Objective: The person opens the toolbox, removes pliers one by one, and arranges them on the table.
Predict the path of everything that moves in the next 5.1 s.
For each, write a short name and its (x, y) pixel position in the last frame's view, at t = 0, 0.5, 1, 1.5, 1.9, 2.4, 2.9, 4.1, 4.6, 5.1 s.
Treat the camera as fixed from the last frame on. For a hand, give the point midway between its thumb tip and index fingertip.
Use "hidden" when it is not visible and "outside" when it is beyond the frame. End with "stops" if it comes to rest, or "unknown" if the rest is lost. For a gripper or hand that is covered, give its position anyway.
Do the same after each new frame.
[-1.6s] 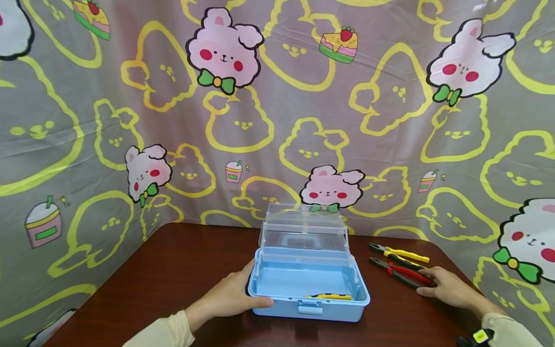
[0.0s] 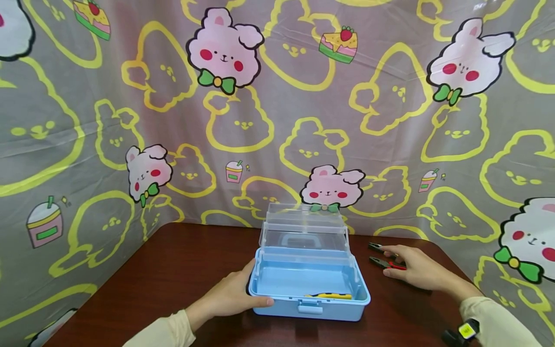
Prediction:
yellow and black combination pliers: (330, 296) (330, 296) (330, 296) (330, 296) (330, 296) (330, 296) (320, 294) (311, 286) (313, 282) (321, 274)
right hand: (380, 261) (367, 261) (353, 266) (341, 271) (327, 278) (317, 288) (323, 297) (318, 289) (320, 283) (329, 275)

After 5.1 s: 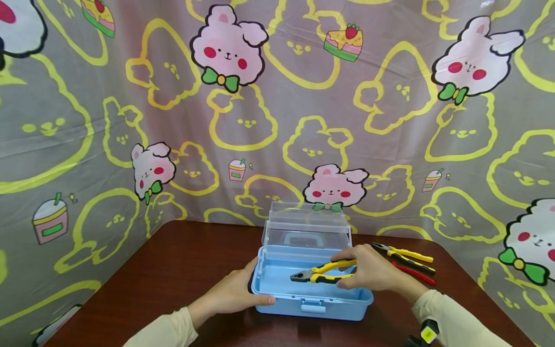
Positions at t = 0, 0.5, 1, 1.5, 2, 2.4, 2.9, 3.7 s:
yellow and black combination pliers: (324, 273) (345, 267) (368, 264) (391, 264) (403, 273) (402, 283) (402, 287) (402, 291)
right hand: (332, 274) (355, 267) (378, 265) (400, 267) (414, 278) (412, 286) (411, 291) (409, 297)

